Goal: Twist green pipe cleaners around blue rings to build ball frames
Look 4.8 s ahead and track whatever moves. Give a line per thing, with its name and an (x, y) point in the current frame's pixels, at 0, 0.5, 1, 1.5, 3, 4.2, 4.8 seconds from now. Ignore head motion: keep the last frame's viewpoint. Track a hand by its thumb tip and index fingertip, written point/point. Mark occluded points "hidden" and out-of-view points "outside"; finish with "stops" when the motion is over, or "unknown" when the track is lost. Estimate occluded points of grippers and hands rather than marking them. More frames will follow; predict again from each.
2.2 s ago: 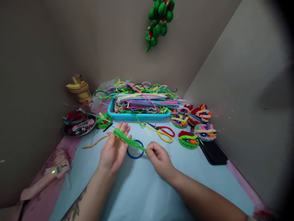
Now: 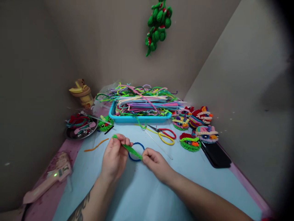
scissors with red and yellow handles: (161, 133) (161, 133) (161, 133) (161, 133) (158, 135) (153, 148) (151, 150)
left hand: (119, 137)/(123, 140) (114, 140)/(121, 144) (112, 133)/(112, 140) (128, 138)/(132, 138) (134, 139)/(136, 146) (134, 138)/(135, 145) (136, 140)/(136, 146)
right hand: (141, 156)/(145, 162) (141, 157)/(145, 163) (143, 161)/(145, 167) (142, 155)/(144, 161) (162, 139)/(163, 136) (148, 158)/(154, 145) (148, 160)/(152, 145)

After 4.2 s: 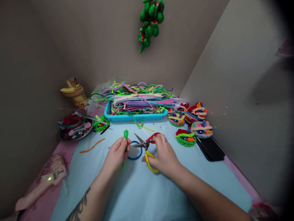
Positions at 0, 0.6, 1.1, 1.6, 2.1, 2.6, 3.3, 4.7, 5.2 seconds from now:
green pipe cleaner bunch: (125, 149) (127, 150) (127, 149) (129, 142) (130, 143) (136, 145) (129, 142) (136, 146) (130, 142)
scissors with red and yellow handles: (148, 147) (147, 149) (150, 154) (148, 157) (147, 155) (147, 156) (151, 151) (149, 154) (148, 155)
left hand: (129, 138)/(131, 144) (132, 139)/(132, 145) (131, 139)/(133, 145) (132, 142)/(134, 146) (131, 145)/(133, 144) (135, 148)/(135, 151) (132, 141)/(132, 147) (136, 148)/(135, 155) (132, 142)/(133, 148)
right hand: (145, 156)/(150, 144) (145, 158)/(148, 143) (141, 163)/(143, 152) (155, 148)/(140, 170) (155, 144)/(139, 165) (159, 143)/(140, 163) (168, 141)/(144, 160) (163, 143)/(146, 163) (164, 143)/(142, 167)

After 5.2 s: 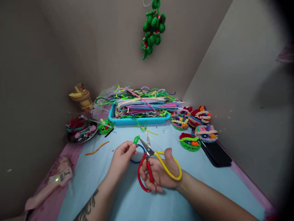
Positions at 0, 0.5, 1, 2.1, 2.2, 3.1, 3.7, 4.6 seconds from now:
green pipe cleaner bunch: (134, 144) (132, 146) (143, 150) (140, 153) (142, 152) (139, 152) (140, 153) (143, 151)
scissors with red and yellow handles: (152, 158) (151, 159) (154, 155) (159, 134) stops
left hand: (136, 145)/(136, 151) (134, 147)/(135, 147) (140, 153)/(142, 155) (138, 146)/(141, 147) (141, 148)/(144, 147) (141, 148)/(140, 148) (144, 150)/(139, 149) (145, 154)/(138, 146)
right hand: (167, 146)/(146, 170) (168, 146)/(145, 169) (171, 143)/(151, 162) (139, 161)/(141, 164) (141, 157)/(143, 163) (143, 154)/(147, 164) (143, 158)/(148, 151) (145, 155)/(146, 154)

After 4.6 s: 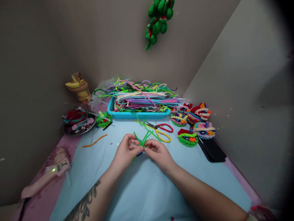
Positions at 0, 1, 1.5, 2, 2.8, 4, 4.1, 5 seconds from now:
left hand: (144, 148)/(137, 140) (146, 147)/(143, 142) (144, 145)/(142, 149) (146, 145)/(142, 150) (141, 141)/(138, 143) (143, 142)/(142, 142) (143, 143)/(141, 143) (144, 148)/(143, 154)
right hand: (143, 149)/(145, 148) (145, 147)/(147, 150) (145, 146)/(147, 146) (145, 145)/(147, 147) (147, 150)/(148, 151) (152, 151)/(153, 152) (152, 151)/(152, 152) (146, 151)/(147, 152)

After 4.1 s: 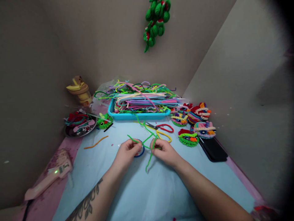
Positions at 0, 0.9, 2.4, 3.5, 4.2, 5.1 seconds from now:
left hand: (143, 143)/(142, 144) (144, 149)/(144, 154) (147, 148)/(142, 154) (145, 147)/(145, 148) (145, 144)/(143, 146) (144, 145)/(141, 147)
right hand: (153, 152)/(153, 152) (147, 152)/(148, 152) (147, 147)/(147, 147) (147, 145)/(147, 147) (146, 148)/(143, 143) (149, 145)/(146, 147)

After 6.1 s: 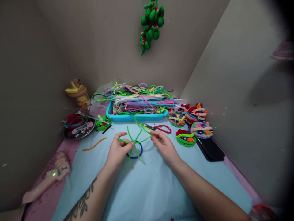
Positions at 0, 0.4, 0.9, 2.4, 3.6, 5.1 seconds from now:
green pipe cleaner bunch: (135, 142) (134, 143) (133, 141) (141, 146) (137, 143) (141, 145)
left hand: (136, 142)/(127, 134) (135, 141)/(126, 135) (133, 140)/(123, 135) (142, 146)/(134, 138) (137, 141)/(128, 136) (142, 146)/(132, 139)
right hand: (153, 137)/(151, 133) (150, 141)/(152, 145) (148, 145)/(148, 138) (136, 156)/(137, 160) (140, 151)/(143, 153) (142, 144)/(146, 147)

